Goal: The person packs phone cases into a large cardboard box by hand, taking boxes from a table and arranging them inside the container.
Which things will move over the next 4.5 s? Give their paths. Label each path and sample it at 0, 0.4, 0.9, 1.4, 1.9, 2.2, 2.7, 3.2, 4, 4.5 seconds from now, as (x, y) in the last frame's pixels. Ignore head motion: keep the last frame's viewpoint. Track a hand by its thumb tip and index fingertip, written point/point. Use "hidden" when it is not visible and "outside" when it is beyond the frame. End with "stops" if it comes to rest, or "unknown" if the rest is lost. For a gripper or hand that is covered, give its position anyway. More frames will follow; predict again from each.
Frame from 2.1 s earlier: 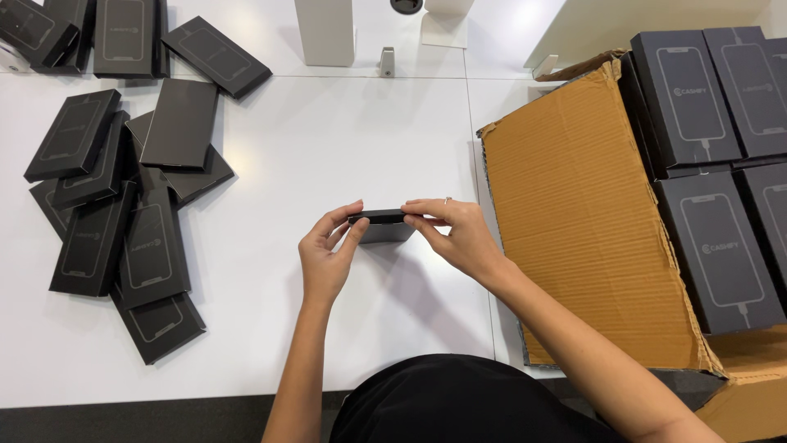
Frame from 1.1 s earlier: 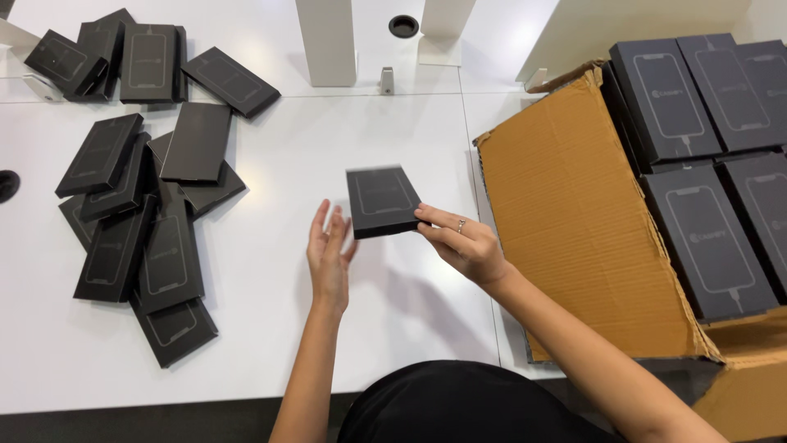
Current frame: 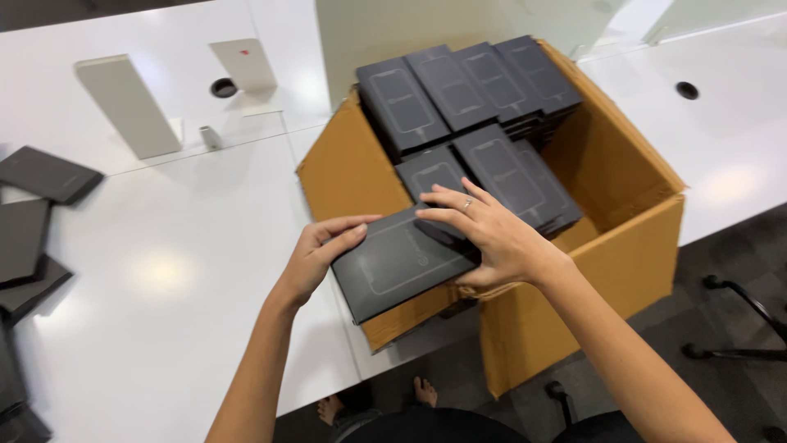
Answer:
black phone case box: (403, 260) (573, 163) (553, 172) (551, 177) (551, 179) (553, 170) stops
black phone case box: (15, 240) (15, 240) (15, 240) (15, 240) (15, 240) (15, 240) (15, 240) (15, 240) (12, 220) (87, 218)
black phone case box: (25, 288) (25, 288) (25, 288) (25, 288) (25, 288) (25, 288) (25, 288) (25, 288) (25, 288) (59, 240)
left hand: (361, 229)/(378, 222) (463, 178)/(447, 164) (488, 194)/(459, 179) (480, 196)/(458, 184) (477, 197)/(457, 185) (474, 190)/(455, 174) (350, 232)/(324, 215) (184, 292)/(145, 293) (41, 243)/(14, 279) (111, 248)/(66, 274)
right hand: (451, 284)/(423, 211) (557, 219)/(596, 166) (556, 216)/(567, 181) (556, 227)/(549, 177) (566, 234)/(556, 173) (562, 237)/(558, 169) (616, 183)/(638, 142) (302, 219)/(285, 178) (211, 238)/(170, 211) (217, 236)/(180, 210)

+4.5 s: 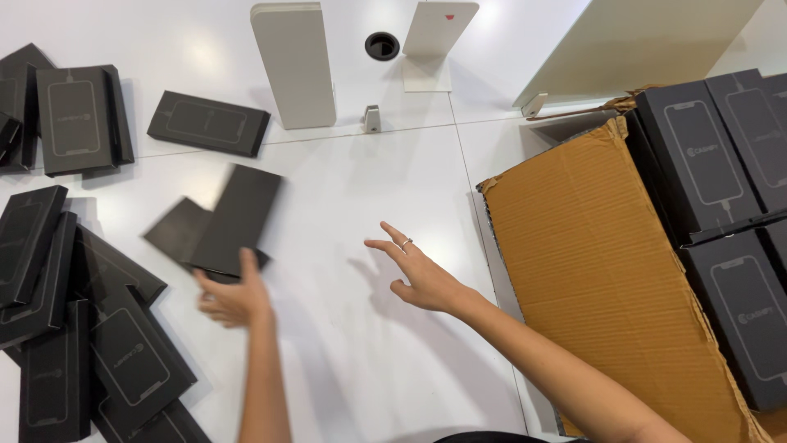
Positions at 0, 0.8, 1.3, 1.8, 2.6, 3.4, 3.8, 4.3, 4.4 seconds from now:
black phone case box: (237, 221) (463, 275) (460, 272) (419, 266) (545, 357) (584, 394) (579, 401) (580, 403) (588, 409)
black phone case box: (197, 237) (406, 269) (387, 297) stops
black phone case box: (209, 123) (206, 117) (228, 141) (291, 239) stops
left hand: (247, 251)/(194, 273) (272, 143)/(234, 123) (291, 167)/(262, 153) (355, 298)/(335, 277) (540, 401)/(504, 328) (509, 403)/(472, 367) (554, 394)/(524, 378) (558, 387)/(505, 344) (553, 386)/(514, 352)
right hand: (405, 286)/(367, 246) (352, 307)/(349, 248) (408, 321)/(432, 253) (398, 336)/(388, 293) (570, 365)/(595, 328) (654, 368)/(651, 318) (590, 420)/(560, 356) outside/(555, 383) (602, 435)/(569, 388)

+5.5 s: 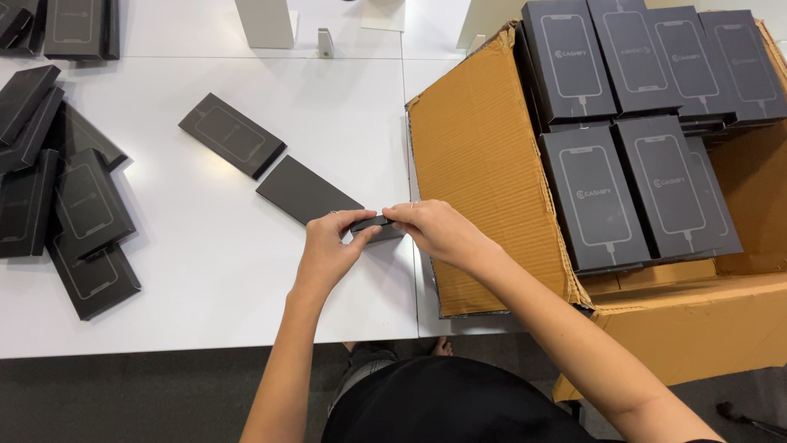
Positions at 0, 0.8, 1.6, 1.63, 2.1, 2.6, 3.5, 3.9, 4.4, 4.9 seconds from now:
left hand: (378, 229)/(373, 213) (377, 225)/(374, 214) (374, 224)/(374, 222) (374, 225)/(374, 222) (368, 213)/(372, 210) (369, 219)/(367, 188) (342, 218)/(325, 203) (366, 225)/(360, 226) (372, 236)/(384, 231) (373, 244)/(391, 251)
right hand: (398, 225)/(383, 211) (406, 224)/(385, 213) (400, 221)/(392, 221) (400, 221)/(392, 220) (401, 221)/(392, 213) (397, 204)/(402, 197) (410, 218)/(395, 198) (410, 215)/(397, 194) (411, 217)/(399, 200) (413, 226)/(401, 207)

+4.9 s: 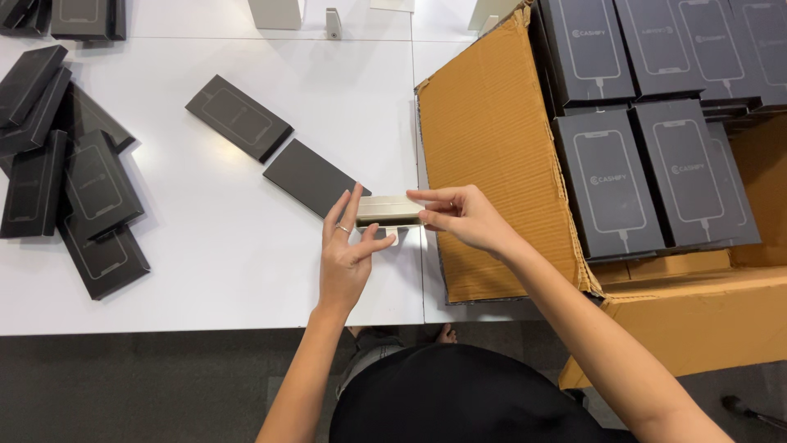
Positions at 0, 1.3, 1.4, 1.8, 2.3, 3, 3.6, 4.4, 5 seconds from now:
left hand: (380, 233)/(398, 240) (355, 226)/(351, 208) (355, 222)/(349, 206) (354, 219)/(352, 206) (359, 216)/(360, 208) (353, 207)/(352, 200) (359, 197)/(356, 193) stops
right hand: (421, 215)/(409, 195) (410, 214)/(405, 194) (401, 221)/(403, 191) (395, 214)/(400, 183) (391, 216)/(399, 190) (418, 209)/(410, 189) (415, 220)/(411, 203) (407, 205)/(402, 198) (407, 216)/(408, 202)

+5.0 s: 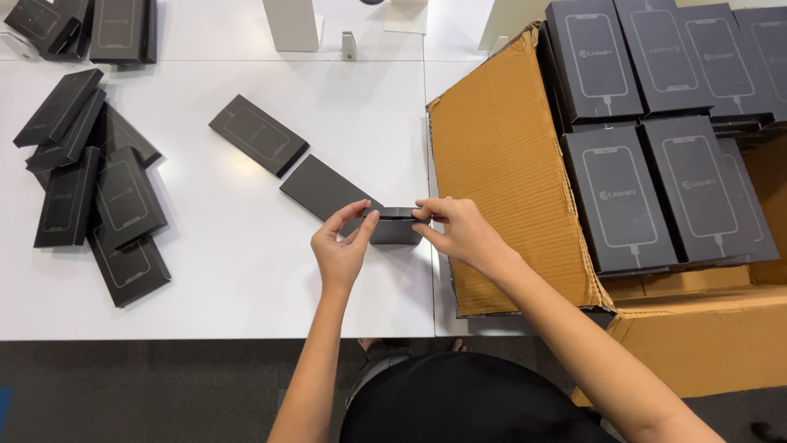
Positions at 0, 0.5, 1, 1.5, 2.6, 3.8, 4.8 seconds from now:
black phone case box: (395, 224) (398, 218) (405, 174) (469, 195) (771, 189) (743, 200) (723, 193)
left hand: (374, 214)/(368, 203) (362, 214)/(358, 202) (387, 226)/(386, 218) (387, 221)/(398, 233) (607, 224)/(578, 182) (607, 225)/(579, 182) (552, 222)/(517, 184)
right hand: (418, 227)/(420, 213) (422, 234)/(420, 224) (424, 247)/(415, 242) (552, 200)/(571, 153) outside (780, 236)/outside (775, 220)/outside

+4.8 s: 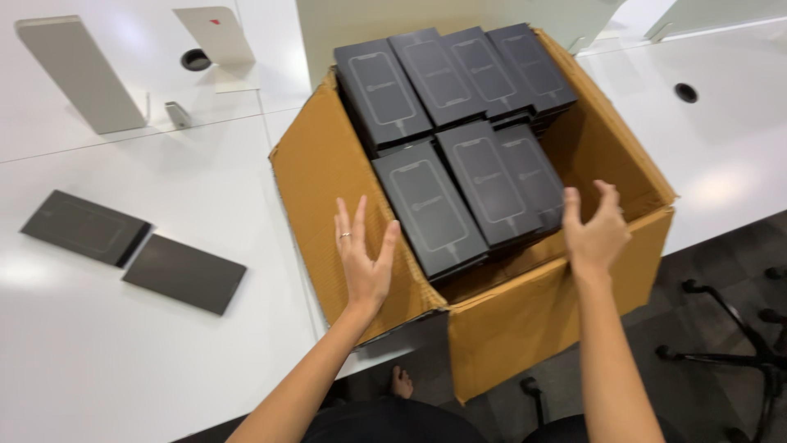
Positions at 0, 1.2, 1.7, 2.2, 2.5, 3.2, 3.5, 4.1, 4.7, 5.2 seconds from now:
black phone case box: (184, 274) (214, 267) (223, 251) (202, 232) (214, 235) (221, 238) (216, 239) (224, 240) (220, 232) (217, 232)
left hand: (393, 231)/(363, 203) (174, 256)/(160, 246) (167, 243)/(167, 233) (205, 228)/(207, 219) (220, 232)/(219, 222) (222, 247)/(214, 221) (226, 251)/(218, 222) (227, 254)/(222, 221) (230, 246)/(217, 212) (204, 236)/(212, 206)
right hand: (568, 190)/(602, 177) (254, 282)/(272, 275) (272, 261)/(296, 245) (210, 225)/(200, 208) (225, 229)/(218, 218) (233, 235)/(239, 233) (224, 240)/(238, 236) (231, 230)/(250, 235) (232, 234)/(246, 215) (238, 230)/(235, 209)

